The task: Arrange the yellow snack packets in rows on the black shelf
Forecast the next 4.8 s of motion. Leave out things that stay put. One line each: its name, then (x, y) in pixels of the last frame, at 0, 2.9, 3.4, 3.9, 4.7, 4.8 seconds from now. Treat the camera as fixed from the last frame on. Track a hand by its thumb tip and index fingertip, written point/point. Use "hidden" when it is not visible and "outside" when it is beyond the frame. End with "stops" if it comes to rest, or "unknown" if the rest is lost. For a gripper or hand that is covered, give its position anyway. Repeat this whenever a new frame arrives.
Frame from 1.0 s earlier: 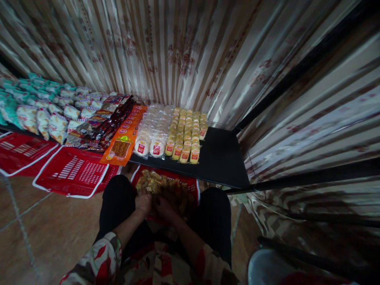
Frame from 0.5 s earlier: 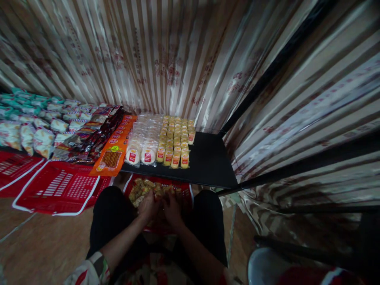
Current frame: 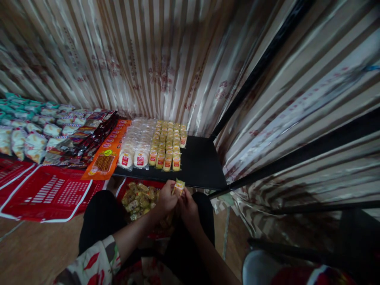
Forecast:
yellow snack packet with red label: (178, 188) (183, 146) stops
left hand: (177, 189)/(178, 186) (157, 205)/(158, 200) unknown
right hand: (180, 195)/(180, 186) (161, 203)/(154, 197) (152, 198)/(148, 194) (161, 195)/(156, 189) (175, 194)/(176, 184) (176, 195)/(176, 187)

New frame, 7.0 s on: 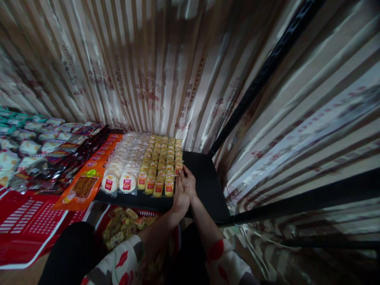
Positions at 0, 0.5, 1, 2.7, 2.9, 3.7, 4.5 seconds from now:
yellow snack packet with red label: hidden hidden hidden (144, 232) (144, 239) (184, 198) (182, 175)
right hand: (179, 171)/(179, 166) (170, 180)/(171, 173) (183, 182)/(185, 176) (151, 238)/(150, 232) (149, 243)/(148, 230) (186, 206)/(186, 198) (183, 179)/(183, 175)

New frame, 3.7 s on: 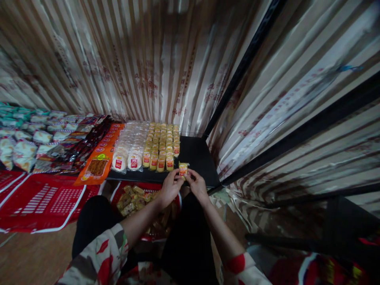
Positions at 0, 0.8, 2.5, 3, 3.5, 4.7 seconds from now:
yellow snack packet with red label: (183, 169) (181, 154) (177, 154) stops
yellow snack packet with red label: hidden hidden hidden (160, 202) (159, 204) (179, 181)
left hand: (181, 179)/(182, 171) (183, 163)/(181, 158) (183, 170)/(185, 164) (162, 214)/(163, 214) (160, 216)/(161, 210) (172, 190)/(170, 187)
right hand: (185, 175)/(185, 170) (182, 157)/(182, 154) (184, 163)/(185, 156) (166, 216)/(163, 215) (161, 217)/(162, 213) (179, 186)/(181, 179)

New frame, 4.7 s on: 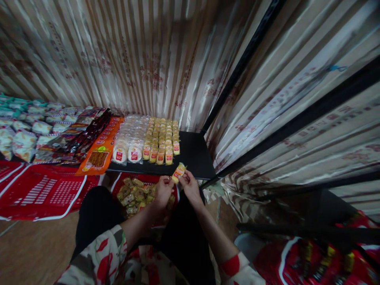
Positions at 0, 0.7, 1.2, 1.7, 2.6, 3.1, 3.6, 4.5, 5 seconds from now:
yellow snack packet with red label: (179, 173) (179, 152) stops
yellow snack packet with red label: hidden hidden hidden hidden hidden hidden (168, 198) (186, 164) (180, 156)
right hand: (179, 176)/(180, 171) (182, 155)/(182, 148) (180, 155)/(181, 149) (179, 157)/(181, 149) (164, 199)/(162, 199) (166, 211)/(165, 211) (168, 193)/(167, 196) (187, 166)/(185, 162) (183, 157)/(181, 153)

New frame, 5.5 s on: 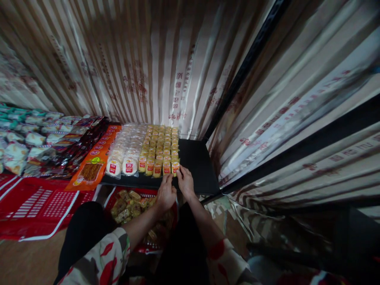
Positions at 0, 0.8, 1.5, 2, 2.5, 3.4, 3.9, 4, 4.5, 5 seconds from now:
right hand: (179, 170)/(178, 166) (177, 170)/(179, 164) (175, 166)/(180, 161) (182, 163)/(180, 158) (184, 157)/(180, 153) (187, 149)/(178, 145) (186, 145)/(178, 142) (186, 144)/(177, 142) (186, 140)/(178, 138) unknown

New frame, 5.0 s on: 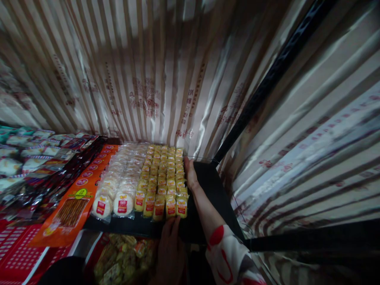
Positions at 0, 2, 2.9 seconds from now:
handful of yellow snack packets: hidden (148, 271) outside

